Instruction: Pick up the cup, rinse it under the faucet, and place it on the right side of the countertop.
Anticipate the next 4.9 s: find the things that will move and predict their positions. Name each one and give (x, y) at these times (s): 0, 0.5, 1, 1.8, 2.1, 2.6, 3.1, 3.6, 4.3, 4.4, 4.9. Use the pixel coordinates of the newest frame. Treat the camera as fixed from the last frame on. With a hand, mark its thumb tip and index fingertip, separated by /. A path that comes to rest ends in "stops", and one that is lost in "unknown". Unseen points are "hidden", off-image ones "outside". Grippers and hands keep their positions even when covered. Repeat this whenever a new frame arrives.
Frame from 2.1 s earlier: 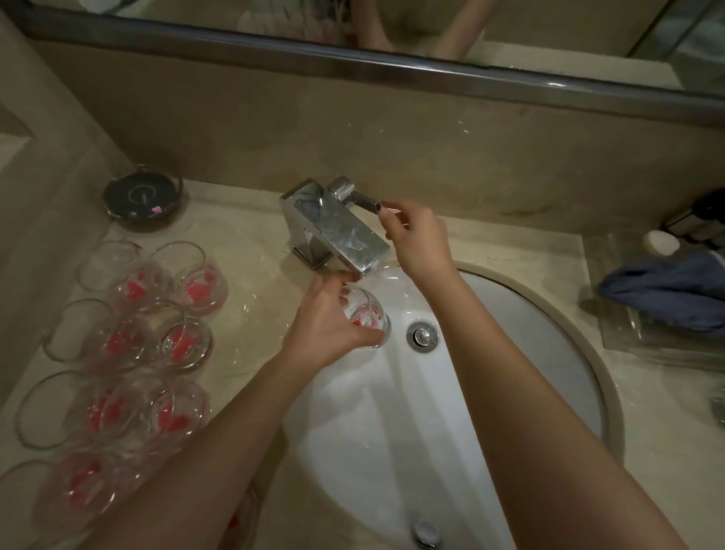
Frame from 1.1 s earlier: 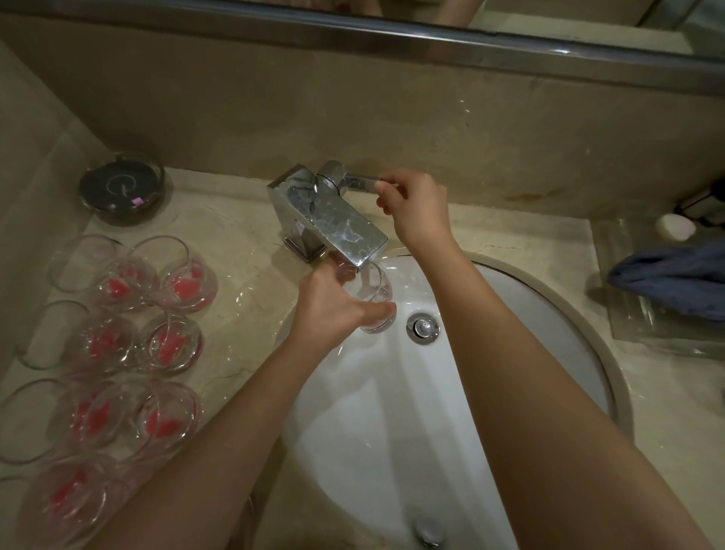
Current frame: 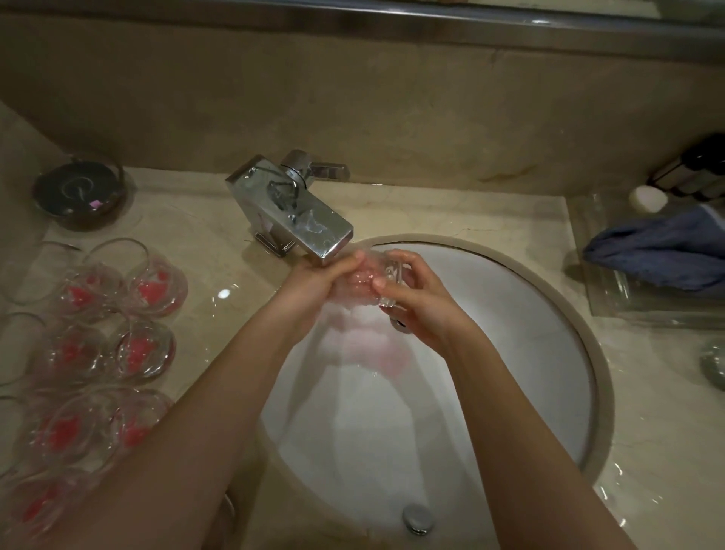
clear glass cup: (365, 278) (365, 281) (374, 277) (372, 286) (370, 284) (375, 273) (368, 275) (357, 280) (356, 293) (363, 293) (352, 290)
left hand: (366, 261)/(364, 255) (374, 261)/(375, 251) (385, 271)/(392, 265) (388, 284)/(398, 272) (376, 275)/(391, 264) (388, 273)/(404, 267) (385, 241)/(361, 234) (361, 244)/(348, 242) (353, 255)/(350, 250) (345, 254)/(347, 249) (341, 257)/(340, 255)
right hand: (371, 282)/(378, 260) (372, 284)/(378, 262) (395, 255)/(373, 266) (388, 260)/(364, 277) (379, 279)/(377, 264) (396, 277)/(386, 260) (392, 267)/(372, 284) (379, 255)/(369, 276) (354, 251)/(370, 266) (363, 242)/(351, 270) (341, 259)/(330, 270)

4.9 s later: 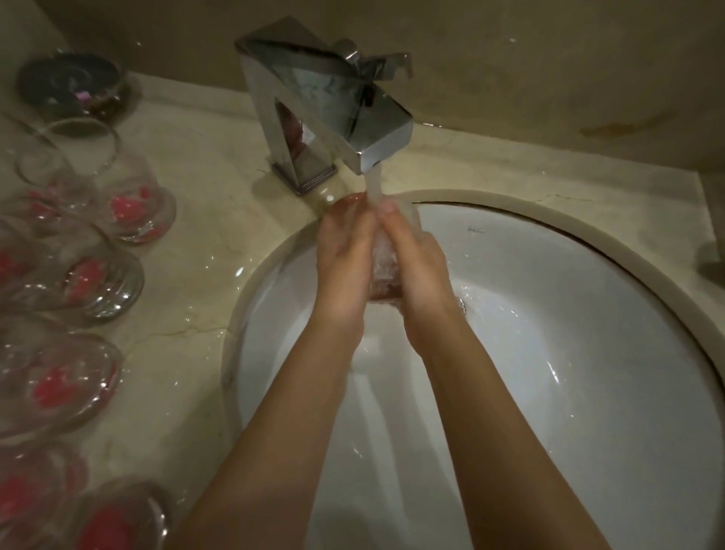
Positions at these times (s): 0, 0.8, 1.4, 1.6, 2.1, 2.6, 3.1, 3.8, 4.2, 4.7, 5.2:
clear glass cup: (386, 249) (380, 254) (381, 259) (377, 262) (384, 262) (429, 313) (658, 383) outside outside outside outside
left hand: (379, 199)/(377, 206) (355, 201)/(395, 225) (409, 236)/(388, 223) (411, 244)/(378, 224) (420, 244)/(378, 223) (436, 258)/(453, 299) outside/(671, 355) outside outside outside outside
right hand: (382, 193)/(360, 222) (403, 216)/(353, 237) (425, 214)/(417, 211) (442, 143)/(433, 131) (384, 45)/(392, 51) (436, 269)/(431, 310) outside/(685, 409) outside outside outside outside

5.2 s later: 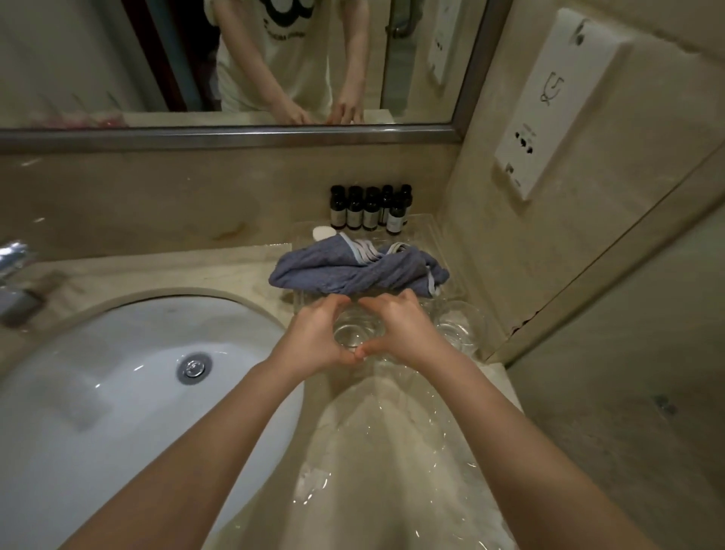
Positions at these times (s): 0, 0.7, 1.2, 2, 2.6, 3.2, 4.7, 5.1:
clear glass cup: (356, 329) (353, 334) (345, 340) stops
clear glass cup: hidden hidden hidden outside outside (6, 388) (55, 339) (66, 343)
left hand: (363, 356)/(346, 300) (345, 372)/(319, 292) (79, 430)/(77, 344) outside outside (20, 423)/(28, 356) (35, 344)/(51, 309) (56, 337)/(47, 329)
right hand: (353, 352)/(360, 297) (353, 349)/(359, 295) (147, 393)/(156, 333) outside outside (84, 351)/(89, 324) (92, 310)/(97, 337) (92, 327)/(101, 353)

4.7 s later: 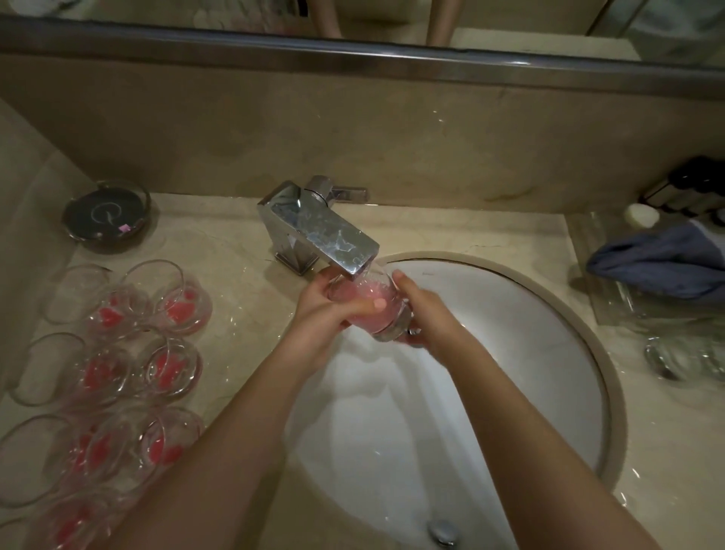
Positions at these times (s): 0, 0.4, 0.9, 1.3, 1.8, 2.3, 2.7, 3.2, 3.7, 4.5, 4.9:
clear glass cup: (372, 302) (384, 308) (383, 306) (389, 304) (388, 303) (389, 305) (392, 309) (389, 299) (383, 300) (376, 323) (377, 309)
left hand: (383, 312)/(364, 268) (382, 302)/(369, 292) (379, 290)/(388, 294) (393, 292)/(402, 290) (399, 289)/(403, 290) (394, 293)/(404, 292) (399, 301)/(405, 298) (396, 288)/(403, 280) (395, 290)/(399, 289) (381, 273)/(370, 261) (378, 273)/(360, 257)
right hand: (393, 273)/(381, 299) (404, 294)/(389, 318) (390, 318)/(395, 291) (400, 304)/(394, 297) (404, 290)/(386, 297) (403, 288)/(388, 302) (410, 284)/(390, 312) (403, 285)/(392, 299) (404, 290)/(394, 297) (384, 274)/(365, 305) (389, 273)/(363, 295)

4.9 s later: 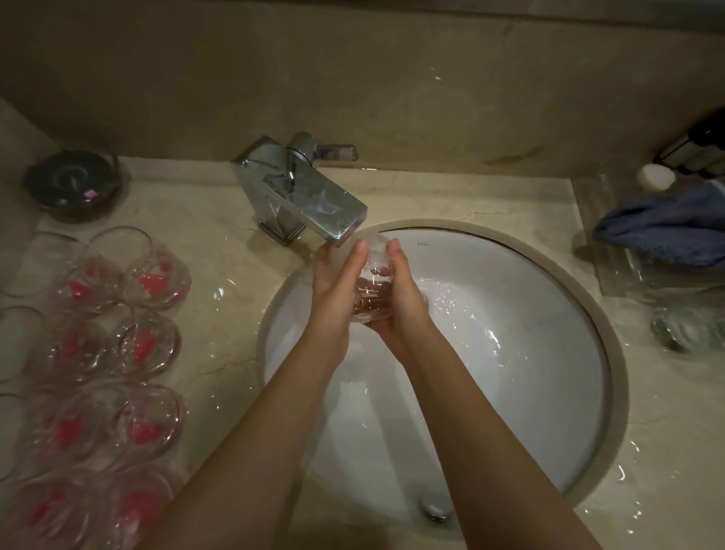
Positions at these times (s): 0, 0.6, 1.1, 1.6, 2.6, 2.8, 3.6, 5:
clear glass cup: (368, 280) (361, 285) (360, 290) (361, 290) (348, 298) (348, 299) (427, 332) outside
left hand: (369, 241)/(349, 224) (355, 256)/(345, 240) (355, 256)/(354, 242) (363, 255)/(353, 240) (365, 295)/(350, 272) (370, 298)/(348, 271) (429, 284)/(452, 322) outside
right hand: (381, 241)/(353, 266) (366, 252)/(339, 272) (369, 250)/(336, 273) (381, 252)/(339, 267) (367, 158)/(375, 152) (334, 140)/(348, 132) (438, 285)/(418, 319) outside

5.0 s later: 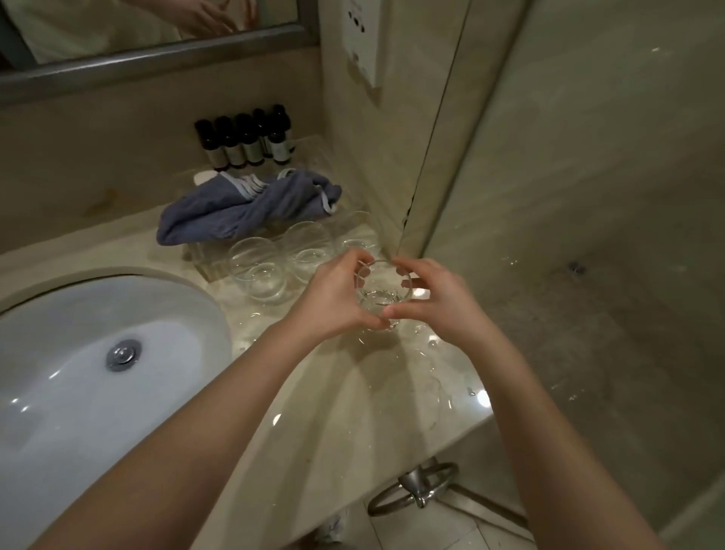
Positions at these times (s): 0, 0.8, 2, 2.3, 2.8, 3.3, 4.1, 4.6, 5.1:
left hand: (392, 326)/(374, 263) (394, 313)/(374, 249) outside outside outside outside outside outside outside
right hand: (378, 314)/(389, 258) (384, 308)/(396, 251) outside outside outside outside outside outside outside

